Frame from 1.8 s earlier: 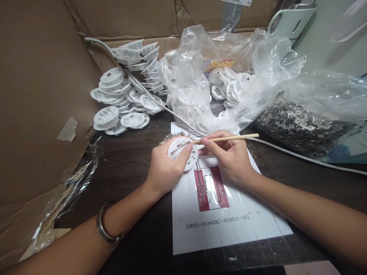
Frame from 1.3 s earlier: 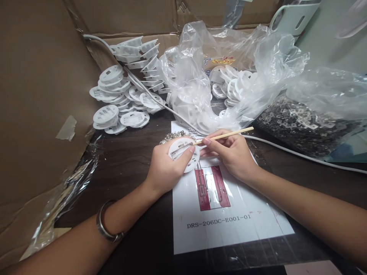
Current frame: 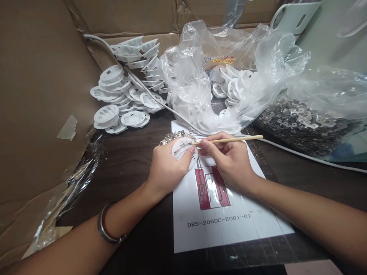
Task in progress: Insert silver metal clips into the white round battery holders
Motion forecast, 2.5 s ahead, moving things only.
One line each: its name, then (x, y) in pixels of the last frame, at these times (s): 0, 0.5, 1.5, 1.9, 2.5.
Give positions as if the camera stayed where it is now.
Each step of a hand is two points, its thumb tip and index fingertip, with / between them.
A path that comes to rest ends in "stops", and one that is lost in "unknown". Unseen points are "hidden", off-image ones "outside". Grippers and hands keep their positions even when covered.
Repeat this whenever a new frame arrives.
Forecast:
white round battery holder: (185, 153) (184, 152) (184, 150) (183, 151) (191, 141)
thin wooden stick: (229, 140) (228, 140) (239, 143) (231, 151) (237, 154)
left hand: (193, 148)/(195, 145) (192, 147)/(194, 145) (193, 143)/(193, 140) (194, 145)/(196, 142) (202, 147)/(184, 123)
right hand: (200, 142)/(202, 146) (200, 143)/(198, 147) (212, 135)/(205, 136) (197, 149)/(197, 152) (214, 144)/(208, 143)

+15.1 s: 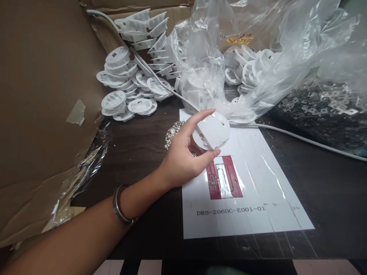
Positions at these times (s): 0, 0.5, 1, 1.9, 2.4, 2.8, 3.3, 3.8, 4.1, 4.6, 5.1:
white round battery holder: (212, 131) (210, 131) (206, 129) (209, 135) (212, 138) (212, 138) (212, 137) (211, 138) (211, 139) (207, 135) (212, 139)
thin wooden stick: hidden hidden (335, 146) (224, 147) (251, 137) (250, 135) (253, 131) (252, 134) (243, 146) (249, 135) (227, 152)
left hand: (217, 153)/(215, 111) (217, 153)/(214, 112) (221, 151)/(207, 112) (227, 155)/(216, 117) (226, 157)/(219, 121) (224, 156)/(219, 122) (224, 156)/(219, 120) (223, 156)/(220, 122) (225, 153)/(216, 124) (222, 150)/(213, 120) (224, 159)/(221, 123)

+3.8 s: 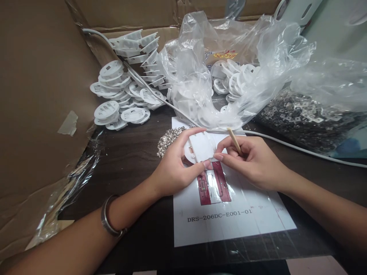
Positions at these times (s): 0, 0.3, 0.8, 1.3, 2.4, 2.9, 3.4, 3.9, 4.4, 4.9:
white round battery holder: (200, 147) (201, 147) (196, 144) (201, 148) (202, 150) (204, 153) (207, 155) (200, 152) (194, 145) (190, 140)
thin wooden stick: (236, 143) (229, 154) (235, 143) (215, 160) (213, 161) (212, 166) (212, 167) (239, 146) (257, 125) (235, 193)
left hand: (211, 164)/(207, 132) (213, 161)/(205, 133) (210, 158)/(202, 130) (212, 167)/(209, 133) (213, 169)/(209, 131) (215, 172)/(215, 136) (214, 173)/(217, 141) (214, 174)/(209, 135) (207, 155)/(200, 130) (203, 148)/(193, 125)
right hand: (216, 156)/(219, 160) (220, 156)/(218, 157) (218, 157)/(226, 159) (219, 161)/(221, 164) (219, 161)/(222, 165) (218, 165)/(222, 171) (218, 170)/(226, 185) (220, 163)/(223, 163) (228, 138)/(244, 146) (227, 189)/(214, 167)

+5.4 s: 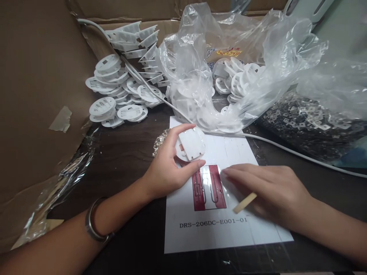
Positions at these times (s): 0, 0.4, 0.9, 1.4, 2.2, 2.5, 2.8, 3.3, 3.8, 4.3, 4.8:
white round battery holder: (190, 144) (203, 157) (214, 169) (214, 168) (211, 165) (149, 109) (117, 103) (121, 110) (122, 113) (100, 132) (100, 132)
thin wooden stick: (246, 202) (247, 178) (260, 210) (257, 192) (250, 158) (250, 158) (247, 162) (260, 147) (257, 145) (261, 142) (265, 147)
left hand: (204, 162)/(194, 125) (217, 180)/(211, 139) (224, 210)/(225, 152) (218, 177)/(223, 168) (220, 192)/(210, 143) (160, 118)/(143, 99) (131, 106)/(105, 92) (139, 109)/(122, 105) (145, 107)/(137, 105) (153, 113)/(148, 118) (155, 115)/(151, 123)
right hand: (237, 184)/(224, 176) (228, 173)/(226, 151) (238, 177)/(224, 166) (228, 173)/(224, 176) (231, 156)/(232, 182) (231, 156)/(222, 177) (230, 159)/(234, 186) (240, 147)/(227, 169) (242, 148)/(230, 169) (242, 148)/(232, 169) (242, 152)/(238, 177)

